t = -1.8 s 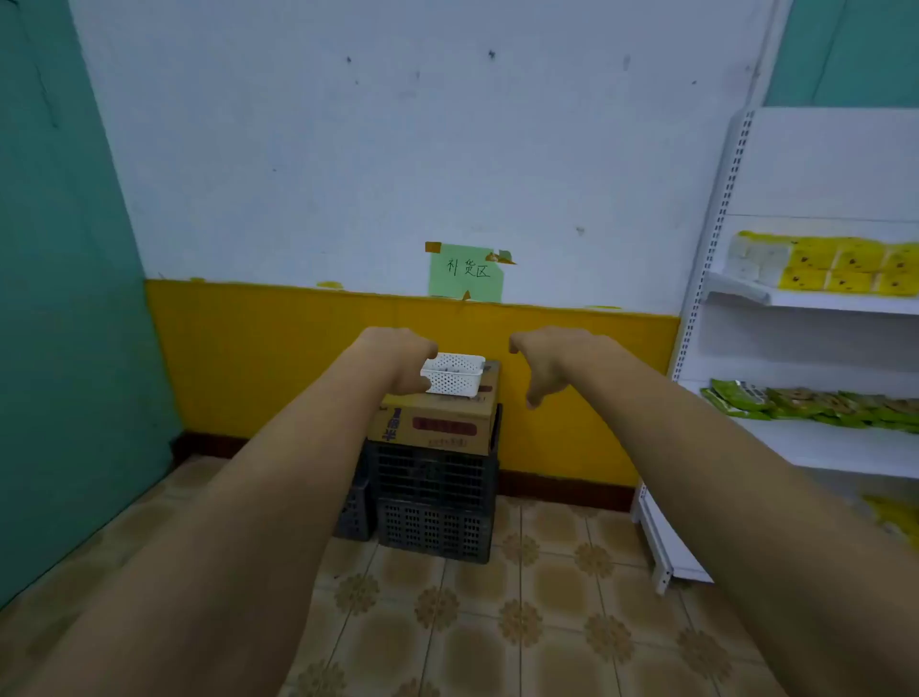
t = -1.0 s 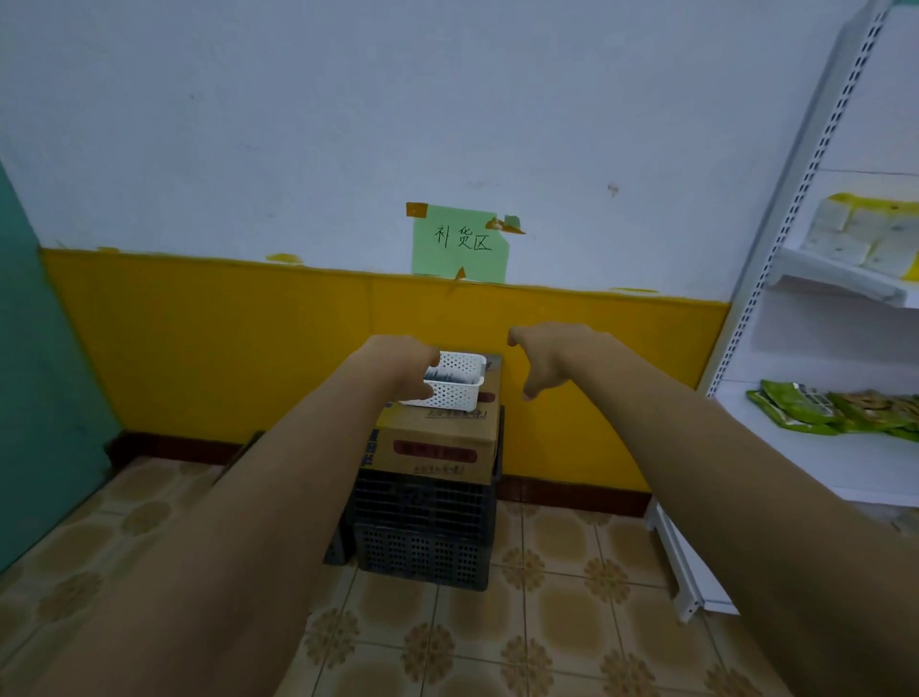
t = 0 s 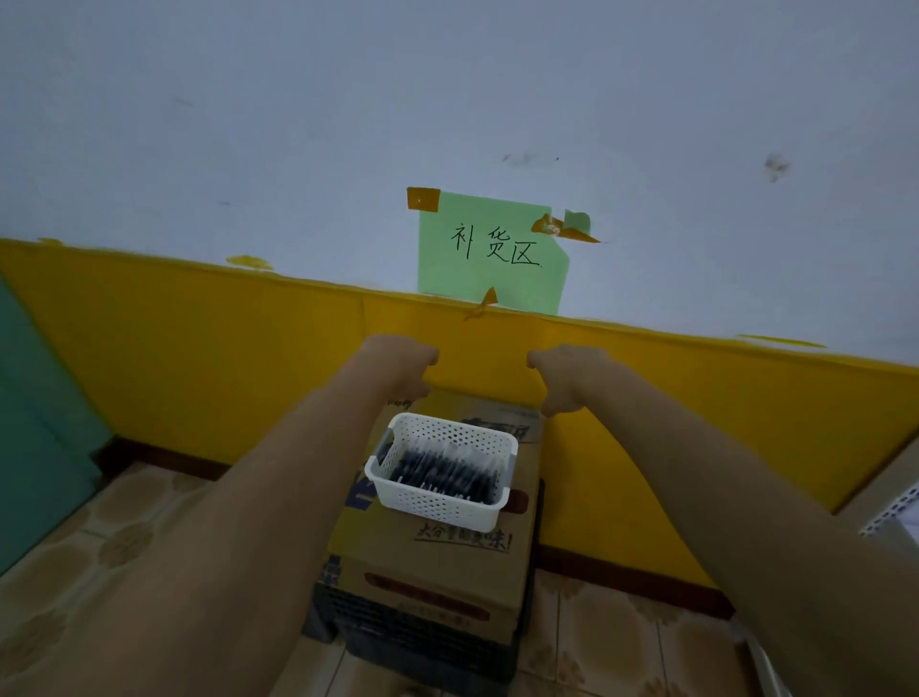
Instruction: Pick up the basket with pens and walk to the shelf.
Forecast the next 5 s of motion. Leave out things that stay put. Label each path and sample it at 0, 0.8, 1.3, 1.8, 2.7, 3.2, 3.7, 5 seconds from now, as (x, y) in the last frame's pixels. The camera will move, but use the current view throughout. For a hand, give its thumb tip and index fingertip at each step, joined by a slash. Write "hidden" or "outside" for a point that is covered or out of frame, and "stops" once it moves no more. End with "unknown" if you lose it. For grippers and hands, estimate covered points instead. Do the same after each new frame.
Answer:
white perforated plastic basket: (442, 470) (443, 460) (446, 469) (470, 470) outside hidden hidden hidden
left hand: (431, 378)/(434, 349) (395, 421)/(374, 443) (417, 443)/(398, 447) (434, 446)/(414, 469) outside unknown
right hand: (544, 408)/(535, 365) (492, 448)/(512, 459) (491, 451)/(499, 469) (511, 440)/(518, 445) outside unknown

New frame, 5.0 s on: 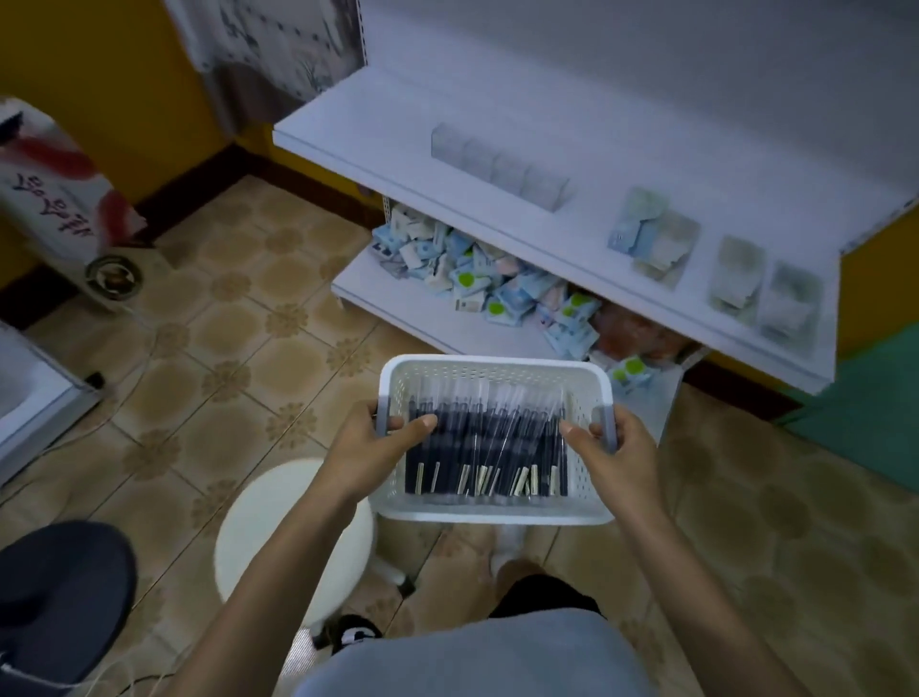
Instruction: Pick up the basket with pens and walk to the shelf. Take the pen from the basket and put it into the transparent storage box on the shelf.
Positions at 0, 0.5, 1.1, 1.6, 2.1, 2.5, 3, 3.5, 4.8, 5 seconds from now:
white perforated plastic basket: (495, 438) (521, 292) (440, 241) (424, 288) (437, 372) (434, 381) (439, 391) stops
left hand: (430, 411)/(406, 405) (469, 267)/(430, 268) (407, 229)/(393, 223) (396, 277)/(389, 275) (411, 360)/(411, 358) (409, 370)/(410, 371) (420, 380)/(420, 378) (426, 380)/(428, 370) (432, 399)/(428, 394) (443, 398)/(432, 400)
right hand: (564, 418)/(594, 404) (577, 278)/(592, 279) (485, 247)/(513, 259) (465, 298)/(484, 310) (465, 380)/(478, 391) (461, 385)/(467, 394) (463, 400)/(466, 406) (464, 395)/(470, 390) (431, 404)/(441, 400) (431, 404)/(437, 403)

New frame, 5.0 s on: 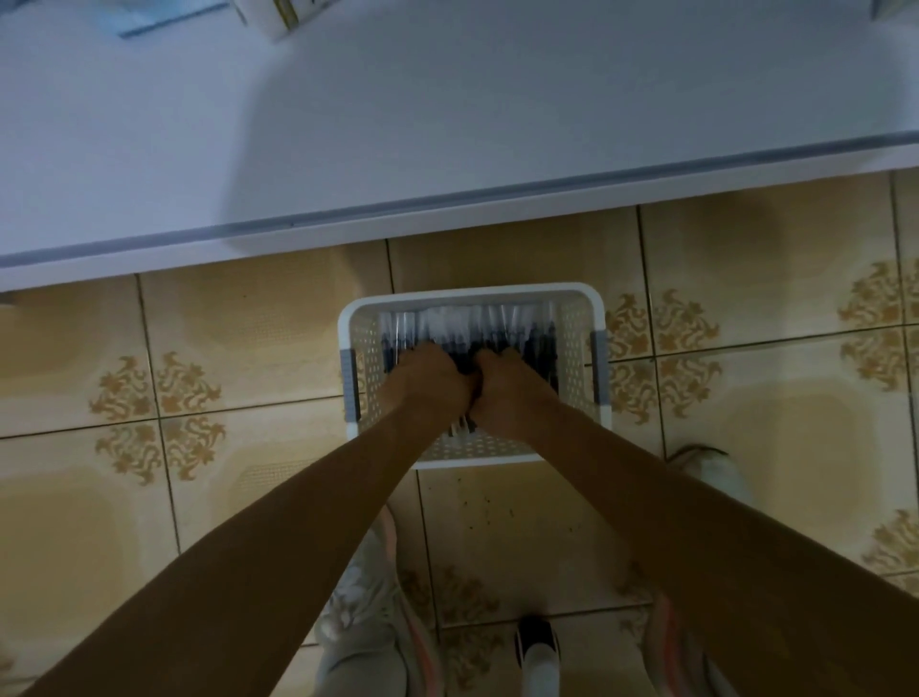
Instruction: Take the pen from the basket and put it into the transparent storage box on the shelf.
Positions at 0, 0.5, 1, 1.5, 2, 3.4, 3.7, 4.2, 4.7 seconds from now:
left hand: (479, 358)/(451, 379) (493, 356)/(499, 380) unknown
right hand: (463, 400)/(470, 376) (506, 380)/(519, 402) unknown

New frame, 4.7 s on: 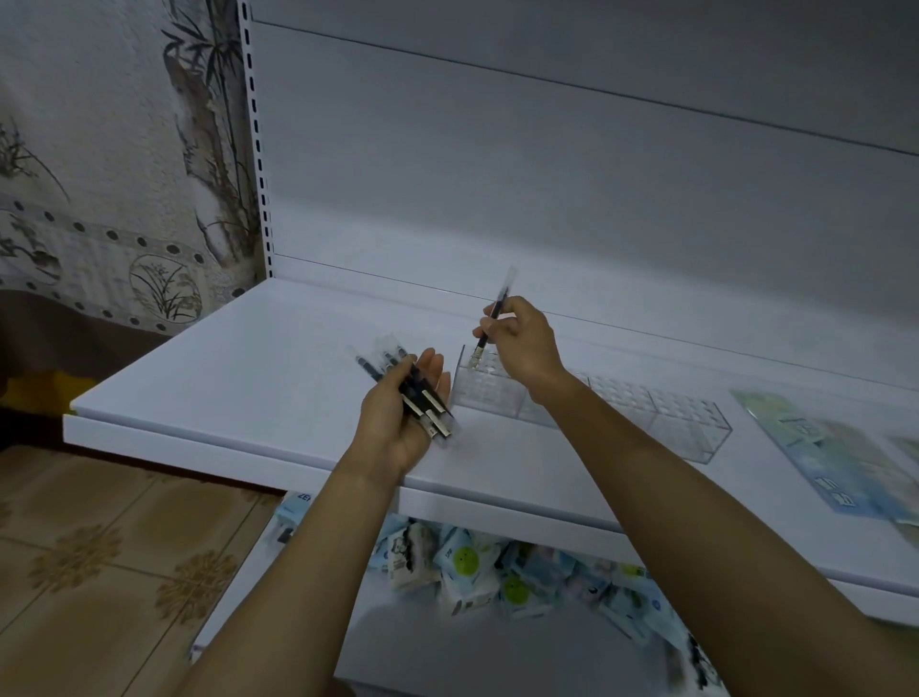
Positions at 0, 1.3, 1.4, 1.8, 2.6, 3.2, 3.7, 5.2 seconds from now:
black pen with clear cap: (492, 318) (486, 330) stops
left hand: (417, 358)/(435, 354) (414, 350)/(434, 355) (421, 353)/(443, 358) (434, 364)/(439, 357) (420, 354)/(441, 354) (411, 356)/(427, 359) (380, 349)/(420, 360) (411, 349)/(427, 365)
right hand: (488, 315)/(489, 314) (475, 334)/(484, 335) (475, 337)/(480, 333) (475, 339)/(479, 337) (411, 426)/(433, 409) (442, 436)/(439, 411) (441, 407)/(448, 422) (512, 328)/(523, 317)

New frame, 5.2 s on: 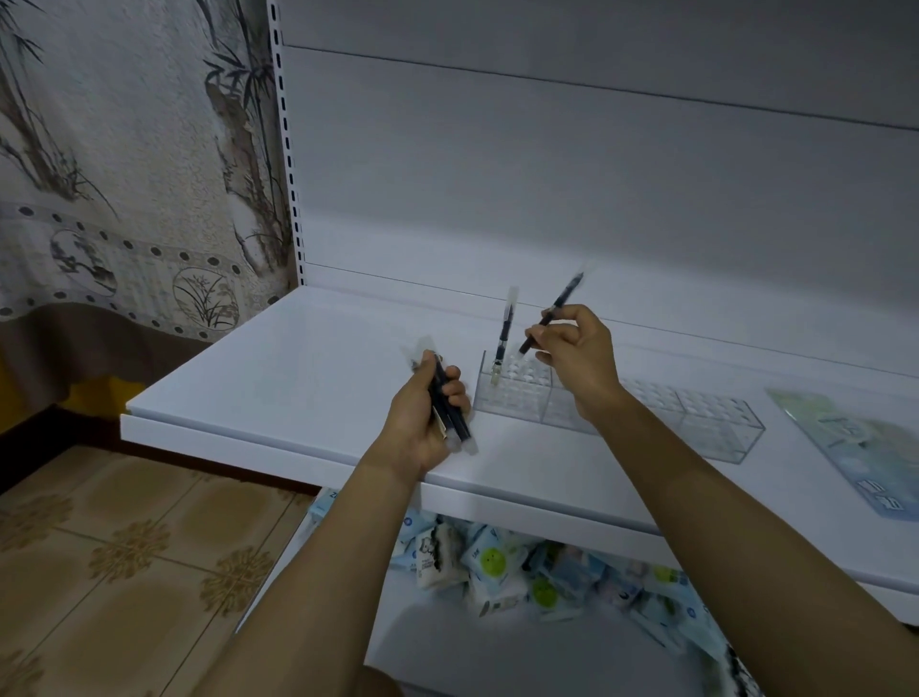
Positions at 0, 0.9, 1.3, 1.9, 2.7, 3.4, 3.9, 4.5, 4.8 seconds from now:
black pen with clear cap: (550, 315) (522, 337) stops
black pen with clear cap: hidden hidden hidden hidden hidden (465, 382) (466, 391) (491, 368) (568, 283)
left hand: (434, 351)/(450, 366) (435, 354)/(448, 364) (440, 355)/(451, 364) (441, 356)/(453, 361) (450, 360)/(472, 353) (431, 350)/(451, 357) (424, 348)/(442, 359) (445, 355)/(443, 372) (429, 348)/(447, 353)
right hand: (533, 329)/(544, 318) (515, 342)/(522, 336) (512, 343)/(525, 338) (521, 344)/(533, 329) (450, 402)/(447, 409) (478, 397)/(466, 393) (469, 406)/(464, 400) (480, 389)/(484, 374) (554, 303)/(554, 293)

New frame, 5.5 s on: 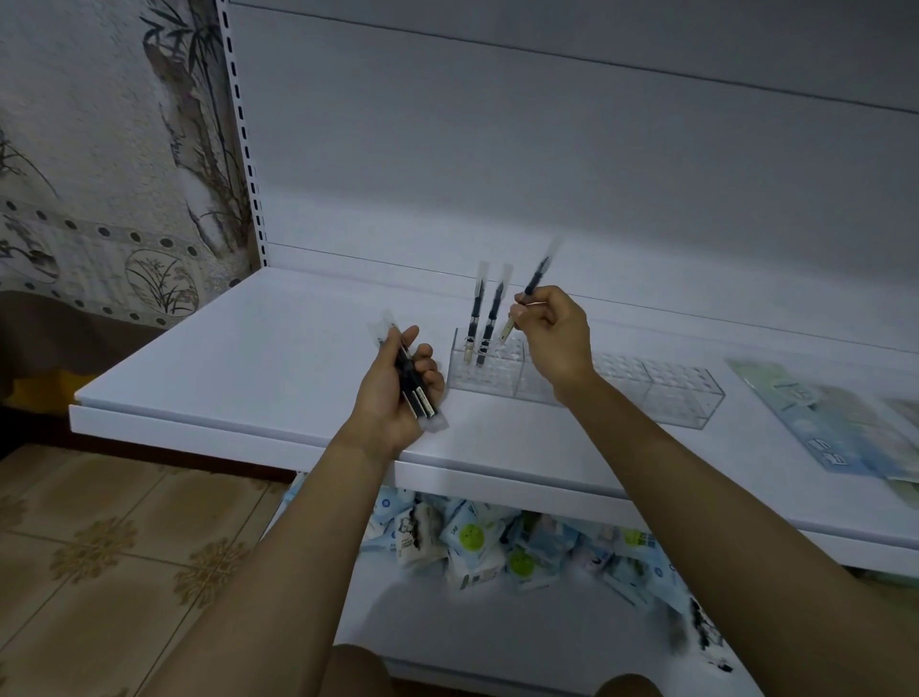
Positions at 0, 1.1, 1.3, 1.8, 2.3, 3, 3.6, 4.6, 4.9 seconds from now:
black pen with clear cap: (530, 290) (507, 309) stops
black pen with clear cap: hidden hidden hidden hidden hidden hidden (466, 298) (482, 308) (479, 311)
left hand: (400, 328)/(422, 333) (403, 332)/(421, 338) (402, 333)/(421, 339) (403, 332)/(421, 338) (405, 326)/(427, 336) (379, 331)/(427, 334) (382, 328)/(418, 334) (407, 321)/(424, 336) (406, 324)/(425, 334)
right hand: (514, 309)/(518, 306) (493, 323)/(507, 321) (494, 325)/(508, 317) (500, 325)/(505, 316) (542, 308)/(544, 289) (421, 383)/(418, 379) (462, 309)/(465, 298) (478, 321)/(484, 311) (474, 321)/(482, 315)

